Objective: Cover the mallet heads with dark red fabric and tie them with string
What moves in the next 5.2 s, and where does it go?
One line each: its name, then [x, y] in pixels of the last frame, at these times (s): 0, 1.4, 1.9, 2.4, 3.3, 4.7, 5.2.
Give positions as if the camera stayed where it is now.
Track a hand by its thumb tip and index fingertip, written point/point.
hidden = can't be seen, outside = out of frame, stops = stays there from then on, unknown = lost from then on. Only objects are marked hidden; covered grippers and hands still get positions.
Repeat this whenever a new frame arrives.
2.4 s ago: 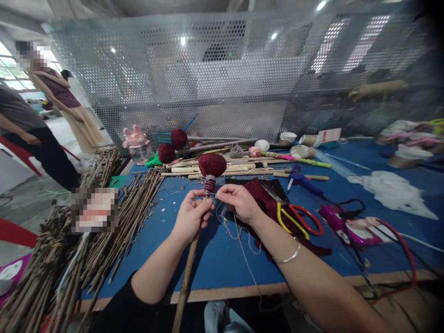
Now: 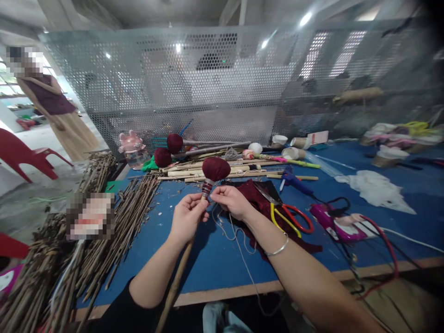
right hand: [210, 196]/[214, 198] [208, 196]/[209, 198] [204, 200]/[205, 202] [208, 197]/[212, 200] [205, 200]/[211, 205] [210, 199]/[213, 202] [208, 199]/[213, 202]

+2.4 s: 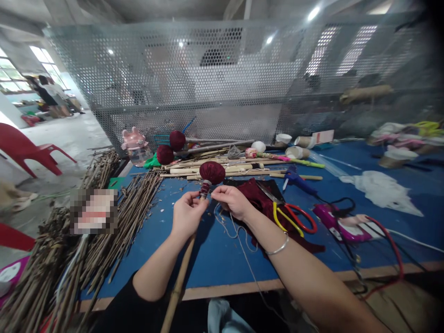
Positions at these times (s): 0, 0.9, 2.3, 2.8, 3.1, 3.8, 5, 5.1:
left hand: [210, 200]/[202, 195] [215, 204]/[208, 202] [212, 202]/[206, 198] [212, 199]/[204, 198] [213, 199]/[207, 199] [210, 199]/[201, 195] [209, 197]/[211, 203] [210, 199]/[210, 202]

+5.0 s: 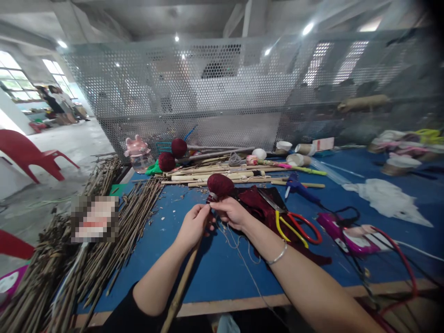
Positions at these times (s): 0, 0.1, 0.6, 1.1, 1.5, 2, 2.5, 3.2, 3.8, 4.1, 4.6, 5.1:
left hand: [211, 205]/[212, 212] [212, 207]/[212, 210] [211, 207]/[203, 205] [212, 207]/[204, 205] [214, 207]/[210, 207] [211, 208]/[204, 202] [213, 209]/[206, 205] [213, 207]/[206, 204] [215, 210]/[208, 207] [209, 206]/[204, 205] [209, 204]/[202, 202] [212, 206]/[213, 213]

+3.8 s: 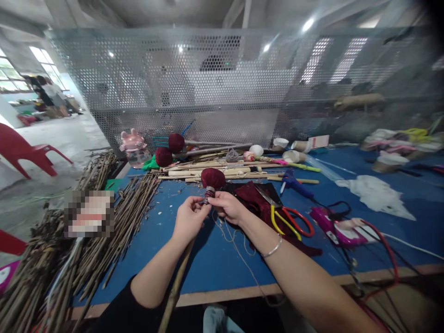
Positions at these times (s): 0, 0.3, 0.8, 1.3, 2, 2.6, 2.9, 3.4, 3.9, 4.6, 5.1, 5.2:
left hand: [212, 205]/[205, 201] [207, 200]/[201, 199] [206, 198]/[200, 197] [209, 201]/[210, 207] [209, 202]/[202, 198] [208, 200]/[207, 201] [212, 204]/[205, 200] [205, 199]/[199, 195] [207, 199]/[202, 196] stops
right hand: [207, 199]/[209, 201] [207, 198]/[211, 202] [209, 196]/[215, 201] [210, 197]/[210, 202] [210, 195]/[219, 203] [208, 198]/[208, 197] [205, 200]/[210, 203] [211, 196]/[212, 200] [210, 197]/[212, 201] [207, 198]/[208, 203] [210, 198]/[213, 201] [209, 197]/[212, 200]

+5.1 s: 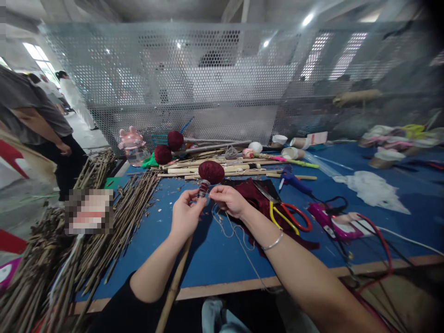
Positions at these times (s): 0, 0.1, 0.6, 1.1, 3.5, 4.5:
bamboo mallet with dark red fabric head: [193, 225] [195, 224] [194, 227] [193, 225] [187, 210] [183, 214]
grey string: [235, 234] [236, 234] [234, 237] [237, 232] hidden [223, 239]
left hand: [208, 198]/[201, 192] [209, 197]/[202, 192] [209, 200]/[203, 198] [207, 198]/[201, 197] [199, 191]/[192, 189] [196, 190]/[189, 188]

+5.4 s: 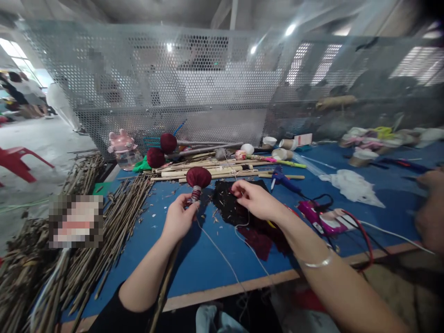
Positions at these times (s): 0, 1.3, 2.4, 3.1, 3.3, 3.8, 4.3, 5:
grey string: [222, 255] [222, 254] [222, 254] [223, 255] [223, 255] [221, 255] [223, 255] [231, 243]
yellow-handled scissors: hidden hidden [259, 212] hidden hidden hidden [274, 211] [274, 211]
red-handled scissors: [281, 210] [281, 210] [265, 206] [285, 209] stops
right hand: [240, 200]/[233, 196] [246, 208]/[248, 208] [261, 214]/[267, 186] [248, 210]/[257, 212] [241, 208]/[246, 212] [231, 203]/[234, 196] [193, 202]/[197, 205] [201, 198]/[201, 205]

